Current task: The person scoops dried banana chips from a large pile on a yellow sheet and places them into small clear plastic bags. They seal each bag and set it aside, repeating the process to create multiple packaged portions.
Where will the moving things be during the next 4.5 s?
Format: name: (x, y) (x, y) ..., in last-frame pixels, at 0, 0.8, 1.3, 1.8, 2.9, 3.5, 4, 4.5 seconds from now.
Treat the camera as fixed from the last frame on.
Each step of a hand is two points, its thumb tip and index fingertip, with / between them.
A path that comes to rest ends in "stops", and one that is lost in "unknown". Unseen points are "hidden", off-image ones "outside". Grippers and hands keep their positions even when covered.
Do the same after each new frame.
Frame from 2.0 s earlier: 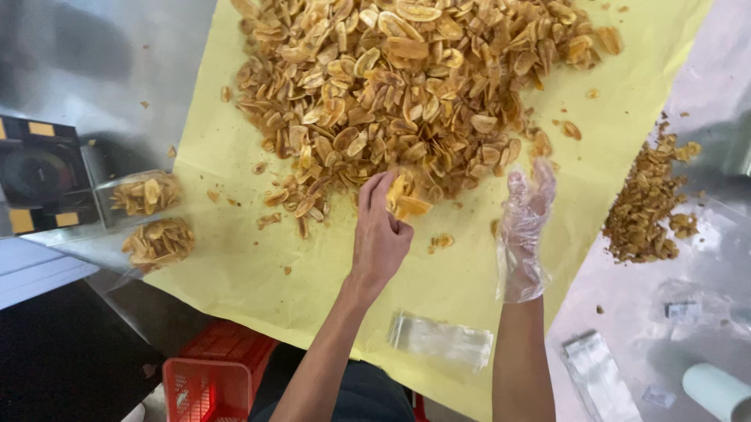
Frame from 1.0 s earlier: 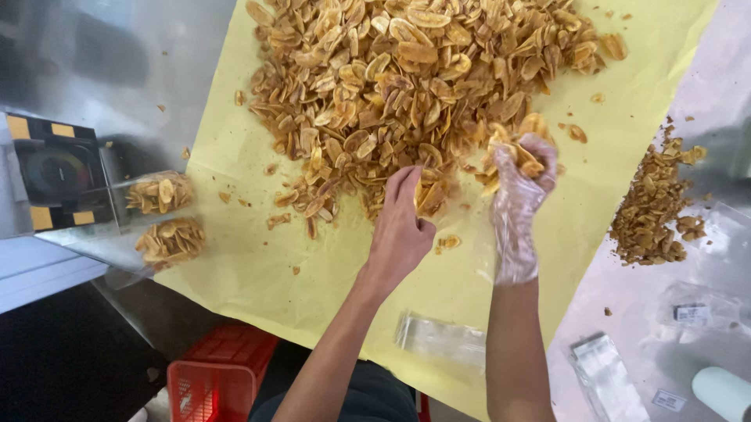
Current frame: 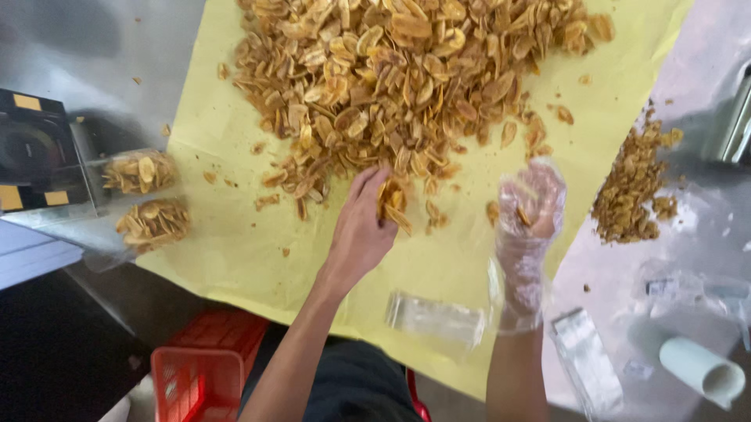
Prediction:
clear plastic bag: (393, 202) (314, 259) (265, 296) (162, 243) (172, 279) stops
small banana chip piece: hidden hidden hidden hidden hidden (422, 296) (424, 277) hidden
left hand: (391, 217)/(389, 156) (309, 262)/(314, 228) (268, 278)/(278, 259) (186, 246)/(173, 223) (263, 325)/(258, 293) (273, 329)/(267, 300) (281, 330)/(275, 299) (323, 322)/(324, 293)
right hand: (503, 194)/(535, 171) (461, 261)/(485, 241) (458, 313)/(483, 296) (426, 341)/(454, 329) (413, 286)/(418, 284) (432, 269)/(445, 255) (417, 284)/(425, 272) (426, 310)/(431, 299)

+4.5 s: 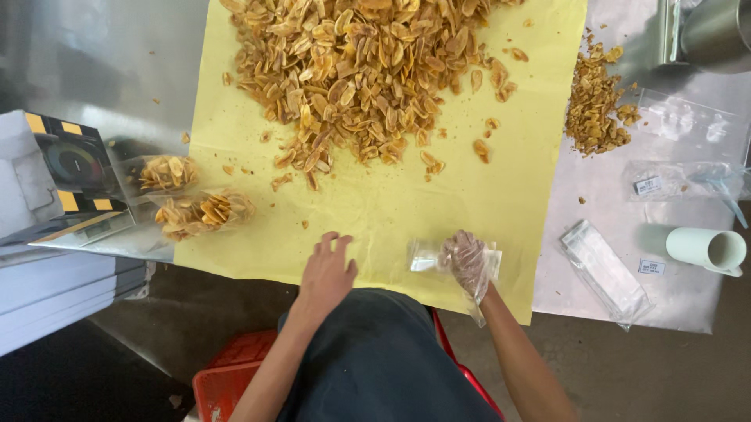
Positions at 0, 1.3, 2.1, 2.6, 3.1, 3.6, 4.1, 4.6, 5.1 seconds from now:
clear plastic bag: (452, 259) (435, 218) (448, 243) (430, 253) (423, 246) (393, 193) (484, 200) (457, 220) (340, 213)
left hand: (352, 264)/(348, 239) (417, 252)/(412, 249) (420, 246)/(423, 255) (416, 224)/(399, 211) (392, 225)/(406, 228) (416, 259)/(427, 213) (451, 269)/(448, 262) (466, 278)/(462, 275) (325, 226)/(326, 218)
right hand: (443, 256)/(445, 245) (486, 237)/(501, 227) (444, 246)/(447, 248) (420, 257)/(450, 227) (438, 250)/(430, 252) (423, 256)/(420, 225) (458, 236)/(467, 202) (456, 209)/(447, 182) (430, 202)/(396, 214)

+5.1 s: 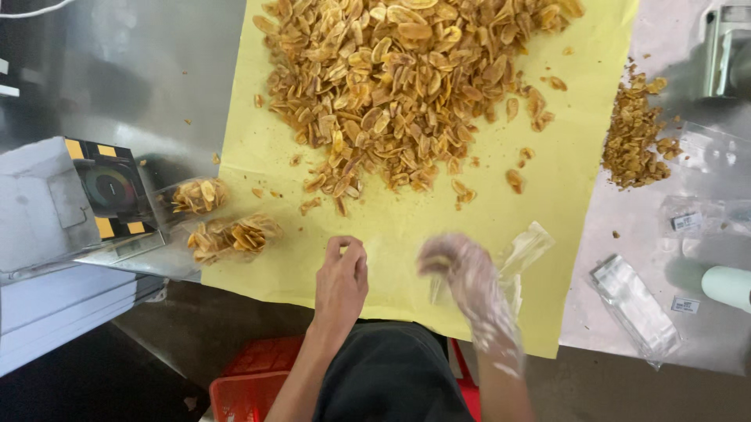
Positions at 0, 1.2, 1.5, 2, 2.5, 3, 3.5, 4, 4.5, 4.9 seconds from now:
clear plastic bag: (375, 249) (376, 146) (395, 145) (390, 141) (381, 136) (381, 137) (387, 140) (394, 137) (384, 143) (373, 170)
handful of banana chips: hidden (429, 103) (399, 107) hidden hidden hidden hidden hidden hidden hidden
handful of banana chips: hidden hidden hidden hidden hidden (438, 88) (446, 88) (433, 104) hidden hidden
left hand: (360, 261)/(362, 254) (355, 155)/(356, 114) (383, 159)/(377, 112) (375, 149)/(371, 106) (362, 150)/(361, 108) (368, 147)/(366, 108) (375, 148)/(374, 110) (380, 147)/(377, 107) (368, 153)/(367, 112) (352, 197)/(359, 140)
right hand: (470, 242)/(431, 250) (419, 104)/(451, 92) (380, 122)/(406, 91) (499, 113)/(459, 83) (475, 112)/(488, 111) (417, 94)/(450, 80) (428, 90)/(447, 86) (406, 118)/(440, 96) (385, 113)/(383, 101) (406, 177)/(416, 191)

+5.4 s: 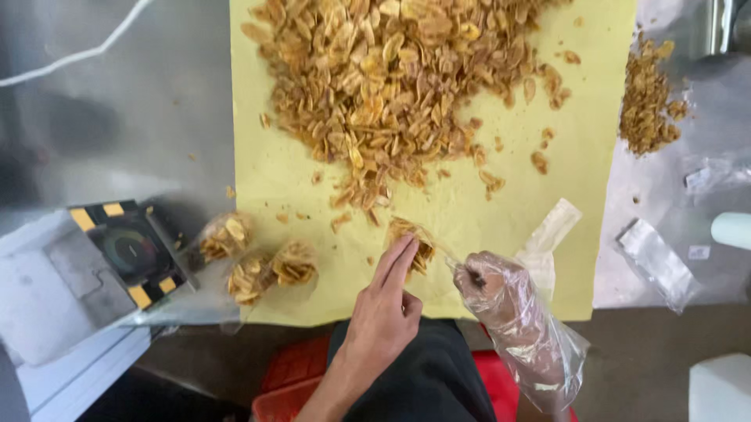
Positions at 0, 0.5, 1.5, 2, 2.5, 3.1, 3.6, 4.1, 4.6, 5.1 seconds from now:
clear plastic bag: (413, 246) (391, 253) (268, 224) (257, 208) stops
clear plastic bag: hidden hidden hidden (496, 276) (496, 276) (490, 258) (490, 260) (551, 294) (614, 301) (604, 332)
left hand: (405, 302)/(409, 248) (382, 272)/(385, 269) (255, 226)/(246, 220) (312, 284)/(300, 271) (482, 278)/(479, 262) (466, 274)/(475, 251) (463, 268)/(469, 258) (557, 324)/(543, 304) (585, 329)/(583, 322) (593, 322)/(582, 308)
right hand: (462, 272)/(476, 281) (472, 286)/(482, 290) (492, 267)/(500, 264) (514, 259)/(551, 248) (538, 269)/(558, 256) (553, 304)/(569, 297) (562, 306)/(577, 297) (574, 304)/(574, 292) (621, 321)/(632, 315) (607, 329)/(617, 324)

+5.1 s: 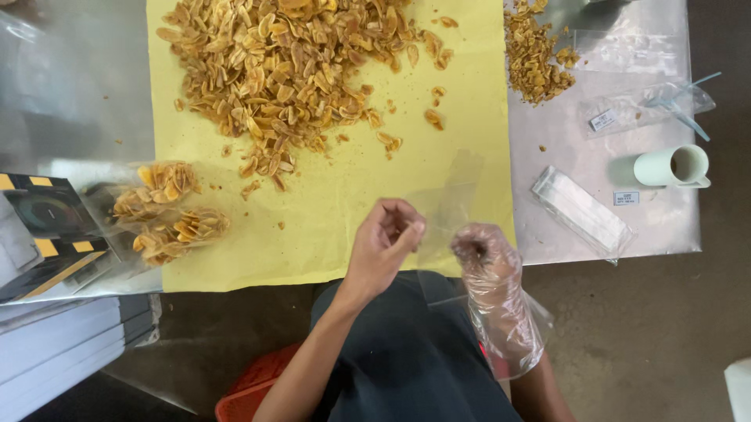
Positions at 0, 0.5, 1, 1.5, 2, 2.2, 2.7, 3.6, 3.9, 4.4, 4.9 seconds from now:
clear plastic bag: (446, 240) (461, 275) (453, 252) (430, 230) (396, 183) (466, 169) (429, 217) (296, 242) (269, 208) (254, 142) (270, 102)
handful of banana chips: hidden hidden hidden hidden hidden hidden hidden hidden hidden (311, 93) (267, 59)
left hand: (419, 225)/(414, 216) (438, 238)/(424, 212) (429, 247)/(427, 233) (402, 231)/(406, 185) (445, 247)/(444, 243) (459, 256)/(459, 249) (436, 248)/(439, 234) (273, 262)/(279, 229) (249, 228)/(252, 192) (240, 166)/(230, 127) (266, 127)/(245, 82)
right hand: (452, 238)/(460, 232) (463, 220)/(459, 218) (464, 242)/(457, 228) (444, 230)/(437, 219) (426, 225)/(422, 189) (432, 221)/(430, 183) (417, 205)/(404, 181) (248, 139)/(233, 81) (263, 114)/(248, 68) (308, 100)/(302, 81) (262, 65)/(279, 42)

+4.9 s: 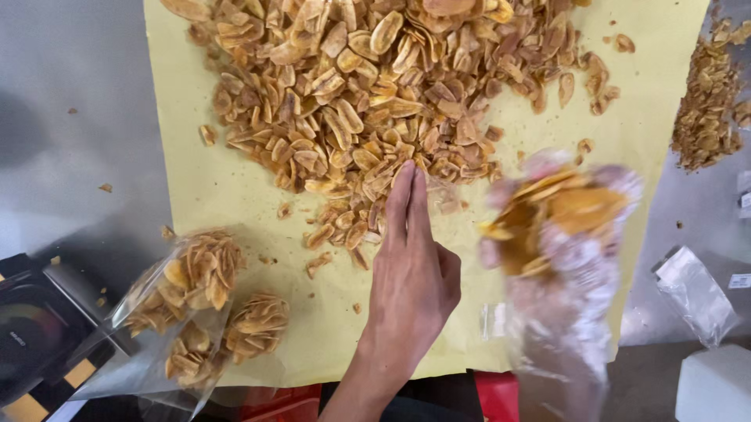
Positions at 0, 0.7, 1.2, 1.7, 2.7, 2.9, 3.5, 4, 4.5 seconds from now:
clear plastic bag: (440, 205) (432, 204) (409, 200) (417, 207) (439, 230) (433, 223) (440, 222) (445, 223) (438, 220)
handful of banana chips: (549, 217) (446, 206) hidden hidden hidden hidden hidden hidden hidden
handful of banana chips: hidden hidden hidden (438, 137) (504, 237) (467, 239) hidden hidden hidden
left hand: (436, 251)/(411, 173) (445, 260)/(437, 193) (419, 258)/(407, 192) (426, 260)/(409, 198) (435, 259)/(413, 193) (423, 259)/(405, 193) (412, 262)/(413, 176) (430, 259)/(424, 186) (425, 263)/(415, 189)
right hand: (554, 239)/(572, 186) (463, 235)/(488, 225) (495, 200)/(515, 188) (401, 150)/(457, 113) (449, 221)/(476, 217) (436, 249)/(453, 222) (571, 168)/(582, 149) (437, 119)/(473, 83) (430, 133)/(443, 114)

